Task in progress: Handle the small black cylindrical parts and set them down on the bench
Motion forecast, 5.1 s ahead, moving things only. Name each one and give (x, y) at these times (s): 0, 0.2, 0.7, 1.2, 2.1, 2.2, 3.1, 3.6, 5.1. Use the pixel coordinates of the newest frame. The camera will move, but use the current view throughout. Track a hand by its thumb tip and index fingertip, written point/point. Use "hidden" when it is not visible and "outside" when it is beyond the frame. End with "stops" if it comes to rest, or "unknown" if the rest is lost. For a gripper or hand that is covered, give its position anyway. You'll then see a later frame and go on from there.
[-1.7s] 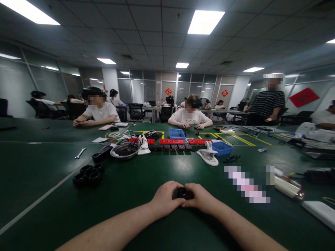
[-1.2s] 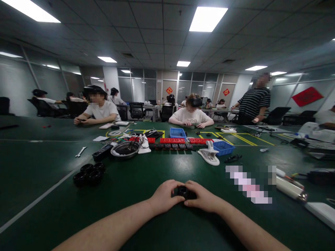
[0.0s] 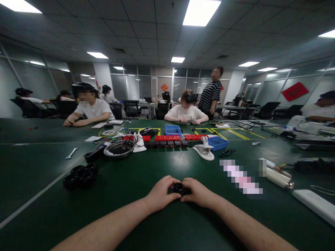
right hand: (183, 202)/(183, 194) (179, 203)/(185, 191) (177, 199)/(183, 191) (185, 199)/(183, 194) (184, 199)/(182, 194) (183, 199)/(184, 194) (184, 198)/(182, 194) (177, 195)/(183, 191) (182, 200)/(186, 193)

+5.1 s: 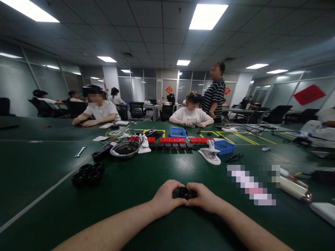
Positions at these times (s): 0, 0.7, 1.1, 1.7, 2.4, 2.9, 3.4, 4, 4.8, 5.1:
right hand: (186, 205)/(189, 198) (190, 205)/(187, 199) (182, 207)/(188, 198) (189, 203)/(187, 198) (183, 210)/(185, 194) (185, 210)/(189, 200) (189, 208)/(186, 197) (180, 203)/(188, 196) (182, 206)/(187, 198) (184, 210)/(184, 194)

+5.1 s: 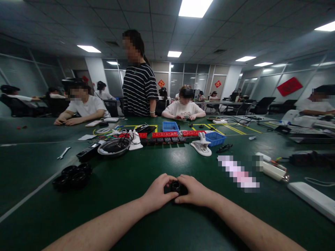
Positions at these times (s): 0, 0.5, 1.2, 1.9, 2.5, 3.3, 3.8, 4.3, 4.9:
black cylindrical part: (173, 188) (172, 186) (173, 187) (173, 187) (171, 187) (123, 190) (50, 204) (58, 194) (58, 194)
black cylindrical part: (176, 186) (176, 184) (176, 185) (177, 186) (176, 185) (181, 179) (180, 179) (180, 179) (168, 183)
left hand: (177, 195)/(178, 184) (176, 193)/(175, 183) (177, 194)/(177, 184) (177, 195)/(178, 184) (178, 197)/(173, 188) (128, 194)/(127, 184) (58, 205)/(52, 196) (65, 200)/(45, 191) (173, 190)/(174, 178)
right hand: (176, 202)/(176, 187) (174, 196)/(180, 190) (177, 198)/(180, 190) (178, 199)/(179, 191) (175, 194)/(173, 182) (179, 184)/(177, 171) (178, 183)/(176, 173) (179, 183)/(177, 171) (183, 173)/(183, 162)

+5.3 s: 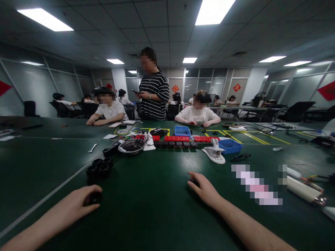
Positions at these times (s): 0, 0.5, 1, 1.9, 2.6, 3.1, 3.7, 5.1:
black cylindrical part: (94, 199) (75, 179) (87, 176) (92, 171) stops
black cylindrical part assembly: (98, 163) (98, 163) (98, 163) (95, 163) (43, 208) (135, 221) (184, 196) (179, 186)
left hand: (96, 203)/(101, 192) (81, 179)/(81, 173) (93, 178)/(90, 170) (101, 162)/(101, 160) (42, 207)/(56, 195) (140, 235)/(152, 209) (185, 212)/(187, 183) (180, 195)/(178, 181)
right hand: (189, 182)/(188, 173) (188, 182)/(187, 180) (188, 185)/(187, 183) (188, 185)/(187, 183) (188, 185)/(187, 182) (178, 198)/(176, 191) (190, 188)/(185, 182) (181, 197)/(185, 191)

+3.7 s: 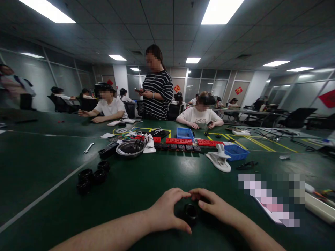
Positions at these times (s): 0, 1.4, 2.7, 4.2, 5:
black cylindrical part assembly: (190, 213) (183, 199) stops
left hand: (192, 235)/(193, 197) (185, 210)/(182, 193) (182, 205)/(180, 190) (184, 212)/(181, 194) (184, 209)/(179, 193)
right hand: (198, 204)/(190, 195) (185, 211)/(189, 204) (178, 206)/(184, 195) (180, 212)/(187, 203) (180, 209)/(186, 200)

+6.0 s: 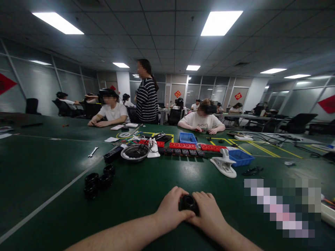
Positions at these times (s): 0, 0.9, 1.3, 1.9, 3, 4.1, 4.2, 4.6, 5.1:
left hand: (192, 216)/(189, 199) (191, 214)/(193, 199) (194, 220)/(194, 202) (191, 211)/(191, 196) (193, 214)/(193, 198) (191, 214)/(194, 197) (191, 215)/(193, 198) (192, 210)/(188, 198) (190, 213)/(196, 198)
right hand: (187, 216)/(190, 204) (187, 220)/(188, 200) (195, 225)/(193, 211) (188, 221)/(187, 198) (193, 219)/(186, 202) (194, 219)/(187, 204) (193, 220)/(189, 205) (186, 213)/(192, 203) (196, 220)/(188, 204)

